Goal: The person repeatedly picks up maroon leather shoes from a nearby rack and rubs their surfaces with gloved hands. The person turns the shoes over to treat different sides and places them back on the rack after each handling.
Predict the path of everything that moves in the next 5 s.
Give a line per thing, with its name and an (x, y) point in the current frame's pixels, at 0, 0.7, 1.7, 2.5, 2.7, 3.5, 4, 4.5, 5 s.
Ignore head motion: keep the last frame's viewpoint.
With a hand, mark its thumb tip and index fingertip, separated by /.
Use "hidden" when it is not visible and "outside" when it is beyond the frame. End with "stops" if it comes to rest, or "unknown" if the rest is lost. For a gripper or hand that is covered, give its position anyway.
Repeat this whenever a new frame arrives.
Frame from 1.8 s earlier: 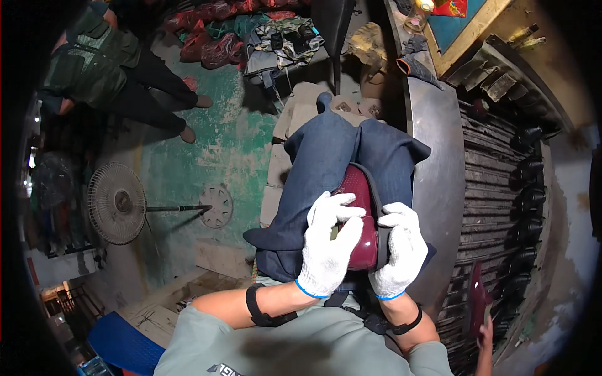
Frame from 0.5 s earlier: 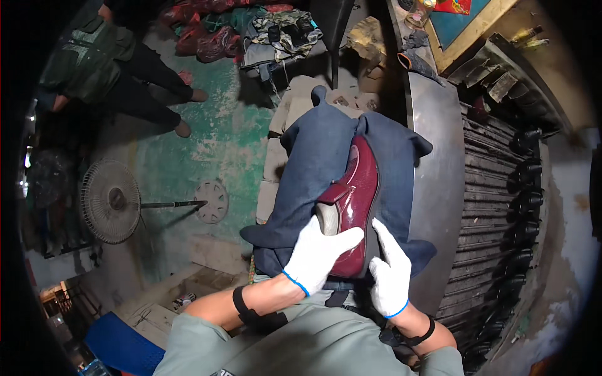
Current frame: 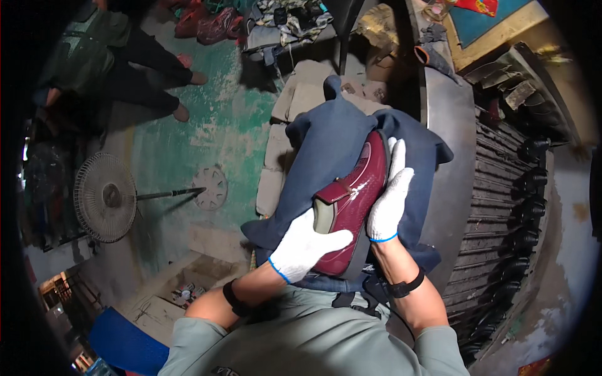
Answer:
maroon leather loafer: (352, 200) (408, 182) (396, 204) (394, 230) (392, 229) (404, 173) (393, 193) (391, 190) (381, 203)
left hand: (350, 235)/(344, 208) (381, 253)/(396, 216) (371, 174)/(376, 162) (395, 174)/(402, 181) (386, 180)/(393, 184) (394, 146)/(401, 123) (406, 161)/(415, 166) (388, 236)/(394, 191) (403, 192)/(396, 132)
right hand: (411, 168)/(399, 141) (417, 220)/(409, 187) (407, 246)/(392, 203) (422, 220)/(381, 205) (414, 208)/(389, 194) (402, 225)/(418, 164) (381, 228)/(412, 177) (401, 234)/(398, 173) (358, 268)/(406, 196)

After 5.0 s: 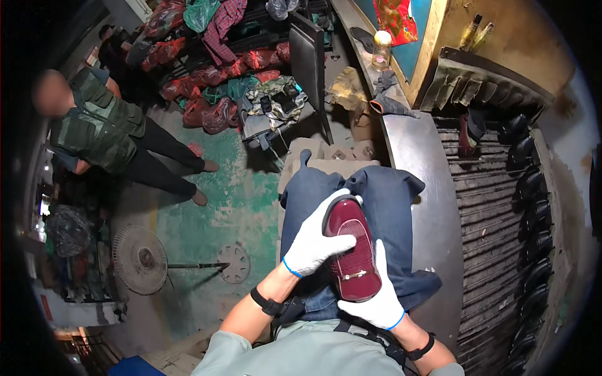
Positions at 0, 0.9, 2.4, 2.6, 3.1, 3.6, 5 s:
maroon leather loafer: (353, 254) (496, 241) stops
maroon leather loafer: (467, 137) (467, 137) (468, 135) (475, 141) (446, 196) (370, 223) (344, 210)
black rubber sole: (477, 124) (477, 124) (340, 235) (338, 231) (341, 230) (339, 204) (320, 181)
left hand: (355, 241)/(348, 195) (338, 224)/(344, 211) (336, 225)/(339, 208) (331, 194)/(334, 181) (329, 171)/(347, 159) (322, 164)/(351, 151) (335, 185)/(331, 163)
right hand: (341, 308)/(376, 244) (495, 244)/(498, 243) (461, 153)/(483, 150) (468, 151)/(476, 149) (442, 231)/(427, 204) (360, 286)/(398, 230) (353, 270)/(377, 221)

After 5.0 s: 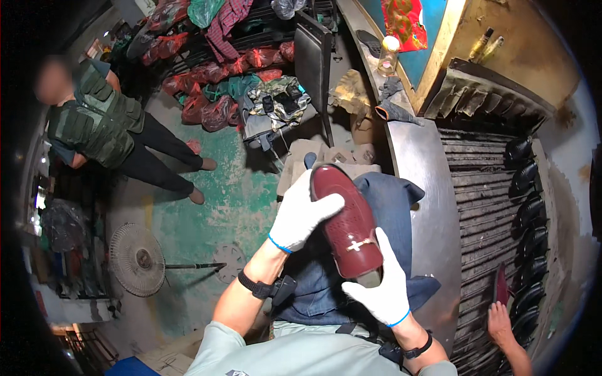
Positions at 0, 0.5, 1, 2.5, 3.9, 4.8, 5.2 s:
maroon leather loafer: (346, 226) (328, 213) (349, 227) (354, 260) (355, 251) (387, 217) (389, 243)
black rubber sole: (320, 188) (394, 237) (388, 230) (374, 258) (377, 255) (364, 216) (370, 247)
left hand: (337, 198)/(333, 173) (312, 206)/(324, 192) (316, 213)/(341, 195) (358, 255)/(354, 243) (357, 282)/(330, 246) (380, 287)/(372, 235) (344, 189)/(352, 169)
right hand: (351, 283)/(378, 234) (404, 278)/(408, 224) (407, 240)/(389, 203) (385, 265)/(382, 246) (411, 223)/(387, 212) (385, 251)/(383, 226) (413, 256)/(369, 248)

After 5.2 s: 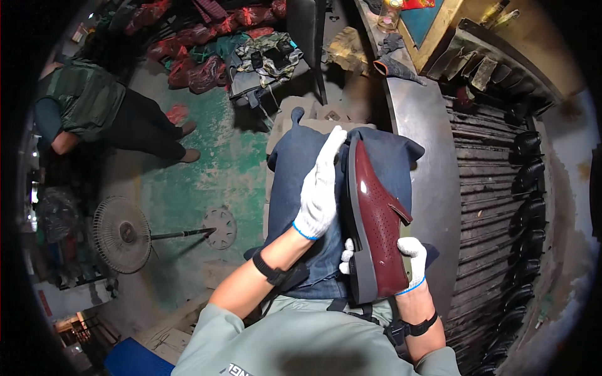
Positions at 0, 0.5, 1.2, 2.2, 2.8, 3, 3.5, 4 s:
maroon leather loafer: (378, 224) (367, 235) (364, 217) (355, 194) (352, 205) (348, 207) (493, 203) (490, 226)
black rubber sole: (357, 227) (346, 244) (337, 242) hidden hidden hidden hidden hidden
left hand: (327, 161)/(340, 136) (338, 150)/(350, 172) (344, 184)/(319, 163) (346, 211)/(326, 172) (358, 179)/(356, 139) (352, 170)/(349, 141) (336, 180)/(344, 168) (326, 159)/(346, 180)
right hand: (404, 243)/(356, 227) (390, 253)/(358, 235) (382, 205)/(364, 197) (362, 250)/(383, 189) (337, 263)/(378, 215) (337, 260)/(374, 211) (486, 208)/(491, 204) (482, 119)/(495, 125)

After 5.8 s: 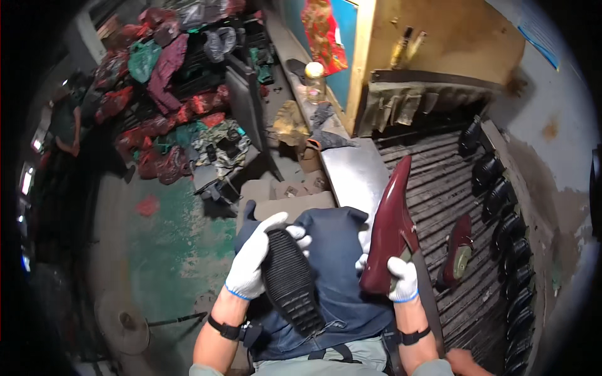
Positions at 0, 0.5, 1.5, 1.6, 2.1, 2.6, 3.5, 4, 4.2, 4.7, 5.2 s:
maroon leather loafer: (389, 230) (310, 285) (300, 279) (300, 278) (292, 270) (289, 266) (300, 253) (268, 261) (266, 261) (315, 258) (320, 263)
black rubber sole: (292, 280) (291, 250) (286, 232) (285, 232) (275, 229) (306, 292) (347, 252) (341, 247) (343, 249) (357, 257) (360, 266)
left hand: (262, 234)/(282, 214) (265, 238)/(292, 213) (287, 255)/(297, 211) (298, 258)/(298, 212) (290, 247)/(281, 211) (235, 222)/(250, 214) (276, 263)/(268, 245) (266, 276)/(261, 260) (234, 262)/(246, 238) (300, 248)/(307, 236) (315, 265)/(318, 253)
right hand: (394, 257)/(374, 234) (319, 332)/(343, 279) (313, 323)/(336, 275) (311, 322)/(334, 274) (305, 316)/(328, 267) (350, 287)/(322, 278) (369, 245)/(342, 227) (375, 234)/(341, 220) (373, 239)/(338, 224) (360, 248)/(335, 237) (358, 260)/(338, 243)

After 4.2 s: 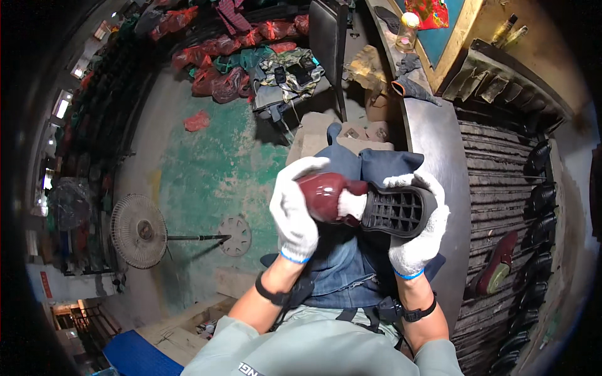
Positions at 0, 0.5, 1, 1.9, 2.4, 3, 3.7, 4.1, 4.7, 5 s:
maroon leather loafer: (329, 198) (389, 212) (391, 221) (359, 240) (365, 234) (366, 220) (385, 214) (373, 219) (362, 233) (366, 226)
black rubber sole: (395, 211) (412, 220) (415, 227) (385, 239) (391, 235) (399, 230) (417, 219) (393, 223) (384, 240) (387, 229)
left hand: (289, 191)/(308, 167) (371, 193)/(381, 182) (380, 219)/(387, 205) (362, 243)/(343, 222) (367, 235)/(335, 218) (337, 243)/(332, 218) (407, 246)/(402, 204) (372, 230)/(353, 193) (363, 251)/(362, 238) (367, 263)/(356, 242)
right hand: (449, 209)/(417, 180) (434, 215)/(408, 193) (430, 227)/(409, 201) (398, 252)/(391, 232) (409, 242)/(401, 217) (414, 233)/(393, 214) (427, 215)/(412, 199) (403, 236)/(399, 200) (401, 257)/(394, 225) (416, 191)/(391, 175)

